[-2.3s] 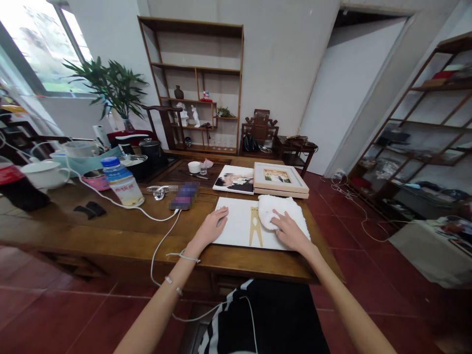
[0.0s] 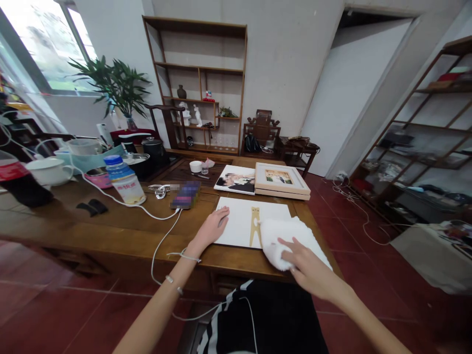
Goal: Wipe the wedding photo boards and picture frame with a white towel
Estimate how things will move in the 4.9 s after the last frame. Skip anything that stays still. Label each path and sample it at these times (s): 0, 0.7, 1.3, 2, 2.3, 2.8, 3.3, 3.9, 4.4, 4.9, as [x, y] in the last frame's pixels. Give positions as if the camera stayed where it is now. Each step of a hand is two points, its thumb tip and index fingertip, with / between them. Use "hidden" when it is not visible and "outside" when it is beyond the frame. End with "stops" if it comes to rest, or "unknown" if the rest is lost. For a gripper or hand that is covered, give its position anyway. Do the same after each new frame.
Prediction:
white towel: [292, 243] [273, 211] [266, 215] [263, 241] [262, 217] [253, 241] [257, 204] [258, 234] [240, 211] [268, 219]
left hand: [228, 218]/[232, 212] [228, 218]/[232, 212] [228, 218]/[232, 212] [228, 218]/[232, 212] [228, 218]/[232, 213] [228, 218]/[232, 213] [228, 217]/[232, 213] [226, 217]/[232, 213] [217, 204]/[220, 194] [229, 217]/[235, 214]
right hand: [298, 268]/[283, 267] [265, 223]/[255, 216] [262, 228]/[251, 223] [256, 265]/[244, 258] [257, 235]/[247, 229] [236, 261]/[230, 250] [247, 213]/[241, 209] [253, 254]/[242, 248] [231, 228]/[223, 223] [263, 231]/[255, 230]

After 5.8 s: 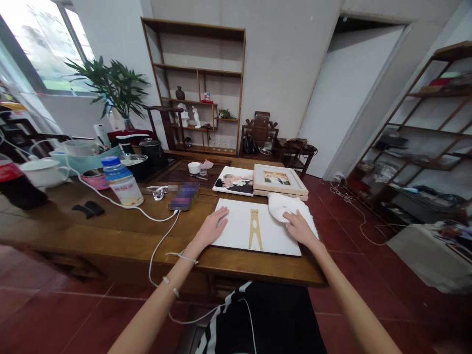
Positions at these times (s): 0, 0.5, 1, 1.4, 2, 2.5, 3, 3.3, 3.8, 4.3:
white towel: [291, 211] [291, 234] [286, 221] [288, 237] [270, 232] [270, 211] [257, 241] [257, 214] [277, 233] [298, 231]
left hand: [228, 219]/[231, 211] [229, 219]/[231, 213] [228, 219]/[231, 213] [228, 220]/[231, 213] [228, 220]/[230, 213] [228, 220]/[232, 213] [226, 219]/[231, 212] [226, 215]/[230, 211] [219, 214]/[220, 211] [222, 208]/[223, 212]
right hand: [289, 223]/[279, 219] [295, 253]/[282, 251] [287, 237]/[275, 235] [293, 257]/[280, 257] [265, 252]/[251, 246] [261, 215]/[253, 212] [247, 267]/[235, 260] [246, 225]/[239, 219] [277, 251]/[265, 247] [295, 250]/[284, 246]

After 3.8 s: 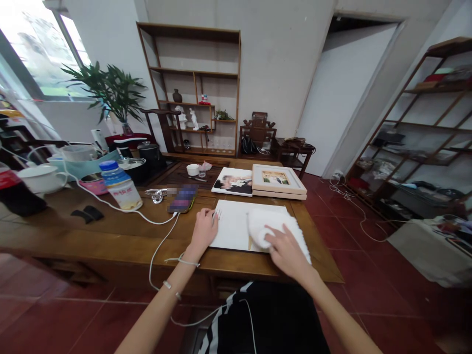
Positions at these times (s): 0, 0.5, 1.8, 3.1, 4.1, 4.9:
white towel: [277, 232] [298, 230] [297, 258] [290, 242] stops
dark wedding photo board with white back: [252, 226] [254, 225] [255, 234] [220, 231] [212, 220] [227, 190]
left hand: [218, 216]/[219, 213] [221, 210]/[222, 214] [236, 265]/[230, 247] [213, 255]/[207, 241] [207, 245]/[195, 243] [225, 198]/[217, 201]
right hand: [277, 250]/[265, 246] [295, 248]/[284, 245] [280, 220]/[275, 218] [257, 206]/[255, 205] [236, 185]/[232, 179] [237, 181]/[232, 177]

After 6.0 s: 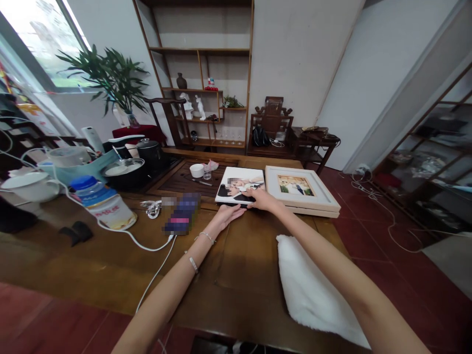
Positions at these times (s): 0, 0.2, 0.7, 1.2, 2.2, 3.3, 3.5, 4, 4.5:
white towel: [317, 290] [317, 290] [317, 290] [317, 290] [317, 290] [317, 290] [317, 290] [317, 290] [325, 281]
wooden frame with wedding photo: [297, 187] [297, 187] [297, 187] [297, 187] [297, 187] [298, 186] [309, 170] [272, 199] [229, 244]
left hand: [241, 205]/[241, 204] [239, 201]/[242, 203] [238, 197]/[241, 205] [226, 210]/[222, 210] [215, 203]/[219, 198] [277, 185]/[269, 187] [281, 173]/[272, 174] [235, 204]/[240, 203] [182, 257]/[195, 249]
right hand: [248, 207]/[242, 193] [248, 207]/[242, 193] [255, 211]/[245, 193] [258, 211]/[244, 195] [263, 207]/[251, 193] [330, 195]/[331, 198] [349, 184]/[347, 182] [366, 245]/[358, 221] [321, 320]/[299, 312]

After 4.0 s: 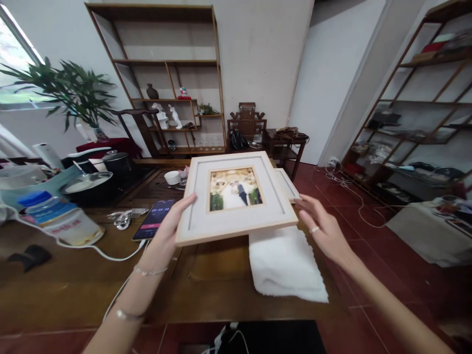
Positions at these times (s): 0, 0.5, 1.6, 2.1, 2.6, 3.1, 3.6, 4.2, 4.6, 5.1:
white towel: [285, 262] [289, 254] [277, 233] [271, 217] [271, 213] [271, 217] [272, 228] [272, 212] [273, 244] [269, 212]
wooden frame with wedding photo: [235, 190] [193, 236] [241, 259] [244, 250] stops
left hand: [198, 197]/[206, 197] [145, 252]/[161, 245] [206, 261]/[212, 256] [207, 246]/[205, 232] [204, 255]/[220, 236] [211, 244]/[221, 230] stops
right hand: [304, 213]/[300, 195] [283, 286]/[264, 284] [290, 263]/[272, 255] [271, 235]/[257, 224] [268, 236]/[255, 226] [269, 240]/[255, 230] [266, 251]/[254, 240] [265, 234]/[255, 221] [269, 275]/[250, 260] [271, 238]/[251, 222]

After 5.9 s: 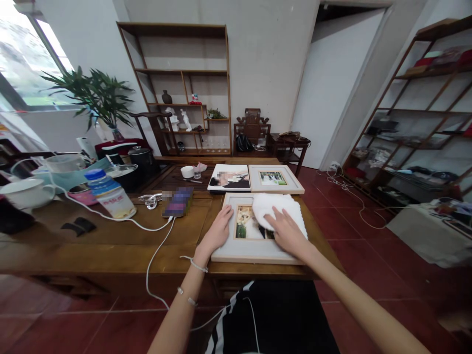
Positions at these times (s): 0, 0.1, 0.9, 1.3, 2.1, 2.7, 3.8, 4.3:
white towel: [279, 214] [279, 199] [279, 215] [282, 217] [277, 204] [273, 222] [276, 199] [280, 234]
right hand: [282, 231]/[263, 217] [279, 215]/[264, 202] [282, 235]/[263, 221] [279, 236]/[263, 225] [280, 221]/[263, 212] [276, 244]/[255, 231] [279, 212]/[262, 201] [287, 268]/[259, 251]

